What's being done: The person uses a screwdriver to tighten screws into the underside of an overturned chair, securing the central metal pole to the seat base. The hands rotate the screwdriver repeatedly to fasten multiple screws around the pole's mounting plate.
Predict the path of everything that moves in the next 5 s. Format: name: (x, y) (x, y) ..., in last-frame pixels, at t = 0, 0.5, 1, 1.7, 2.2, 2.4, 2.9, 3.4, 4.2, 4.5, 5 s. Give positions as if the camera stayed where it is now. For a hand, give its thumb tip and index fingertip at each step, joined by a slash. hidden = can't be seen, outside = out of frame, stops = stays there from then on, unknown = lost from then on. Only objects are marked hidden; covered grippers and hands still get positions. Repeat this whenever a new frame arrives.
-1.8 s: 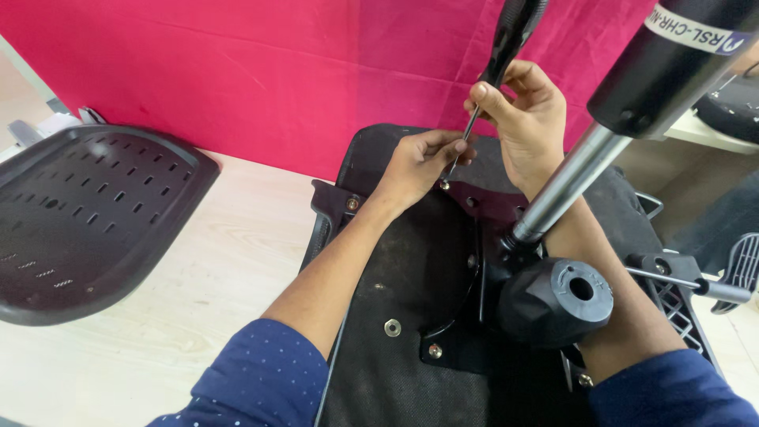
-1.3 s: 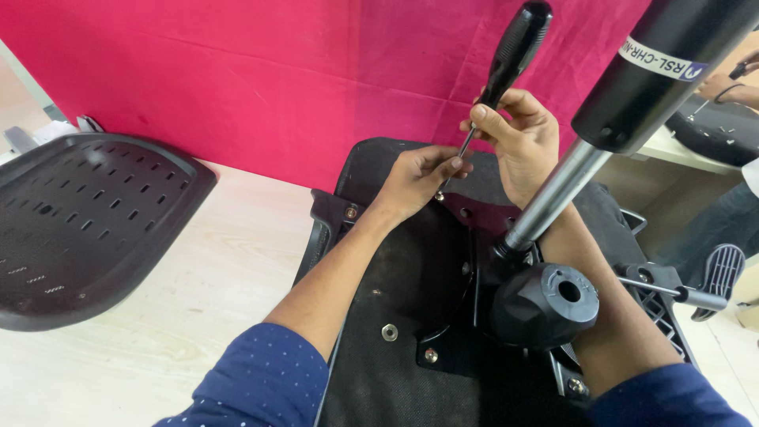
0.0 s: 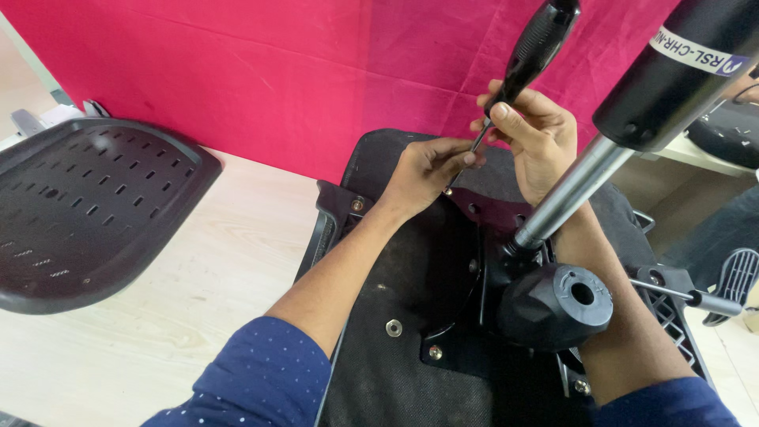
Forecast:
right hand: (497, 107)/(492, 89) (493, 108)/(502, 98) (493, 113)/(498, 92) (491, 113)/(503, 90) (498, 109)/(504, 94) (493, 117)/(508, 94) (504, 105)/(502, 90) (499, 109)/(512, 94) (502, 108)/(510, 93) (506, 105)/(501, 95) (497, 106)/(500, 93)

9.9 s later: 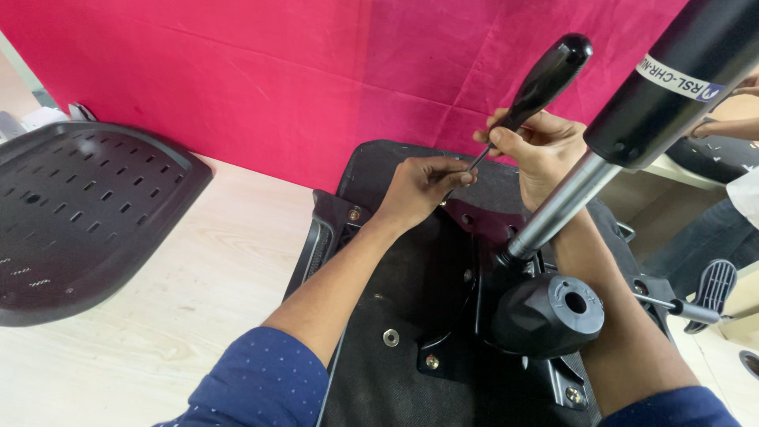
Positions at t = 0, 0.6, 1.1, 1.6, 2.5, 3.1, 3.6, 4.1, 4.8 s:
black-handled screwdriver: (512, 119) (507, 111) (514, 113) (511, 113) (505, 107) stops
right hand: (494, 128)/(498, 113) (491, 125)/(494, 106) (496, 119)/(503, 111) (495, 126)/(505, 106) (499, 116)/(491, 101) (502, 112)/(490, 108) stops

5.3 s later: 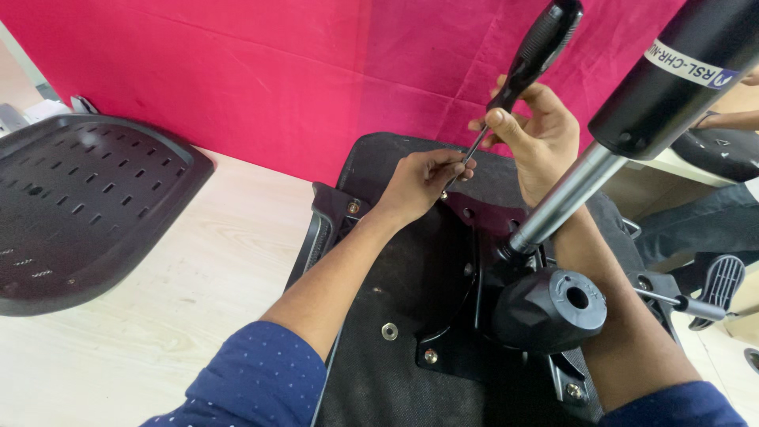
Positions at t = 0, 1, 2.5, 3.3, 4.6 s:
right hand: (493, 109)/(499, 86) (506, 101)/(500, 84) (507, 99)/(501, 86) (500, 101)/(512, 93) (508, 99)/(494, 85)

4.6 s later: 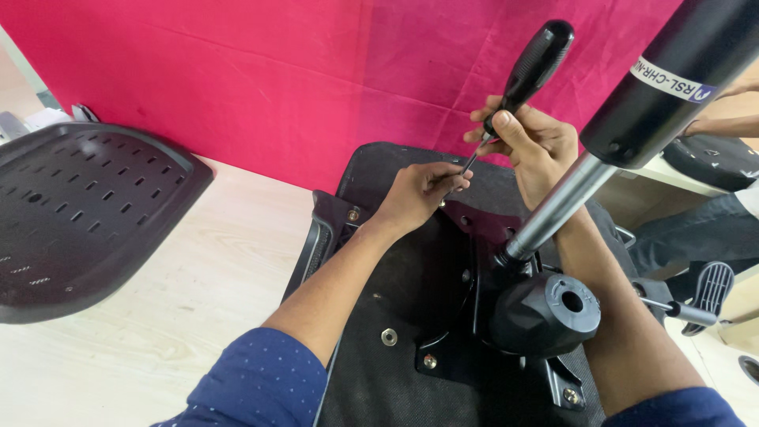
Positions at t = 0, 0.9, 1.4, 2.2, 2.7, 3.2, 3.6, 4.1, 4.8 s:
left hand: (462, 178)/(468, 174) (459, 179)/(460, 179) (458, 180)/(458, 180) (463, 185)/(457, 190) (460, 183)/(459, 186) (462, 184)/(456, 187) (463, 184)/(460, 184) (460, 180)/(462, 181) (458, 183)/(459, 190)
right hand: (502, 112)/(488, 99) (505, 110)/(484, 103) (498, 109)/(493, 106) (499, 111)/(489, 104) (497, 110)/(492, 98) (503, 105)/(504, 105) (496, 109)/(507, 104) (495, 109)/(512, 100) (493, 114)/(504, 108)

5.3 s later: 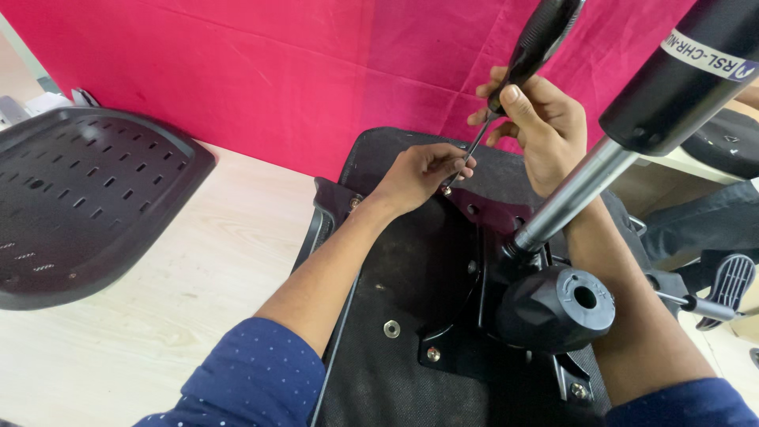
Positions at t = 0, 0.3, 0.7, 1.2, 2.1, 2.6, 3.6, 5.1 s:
right hand: (509, 90)/(496, 76) (498, 92)/(502, 85) (498, 104)/(505, 80) (506, 99)/(504, 80) (503, 90)/(502, 85) (517, 81)/(498, 77) (510, 85)/(517, 78) (494, 94)/(500, 80)

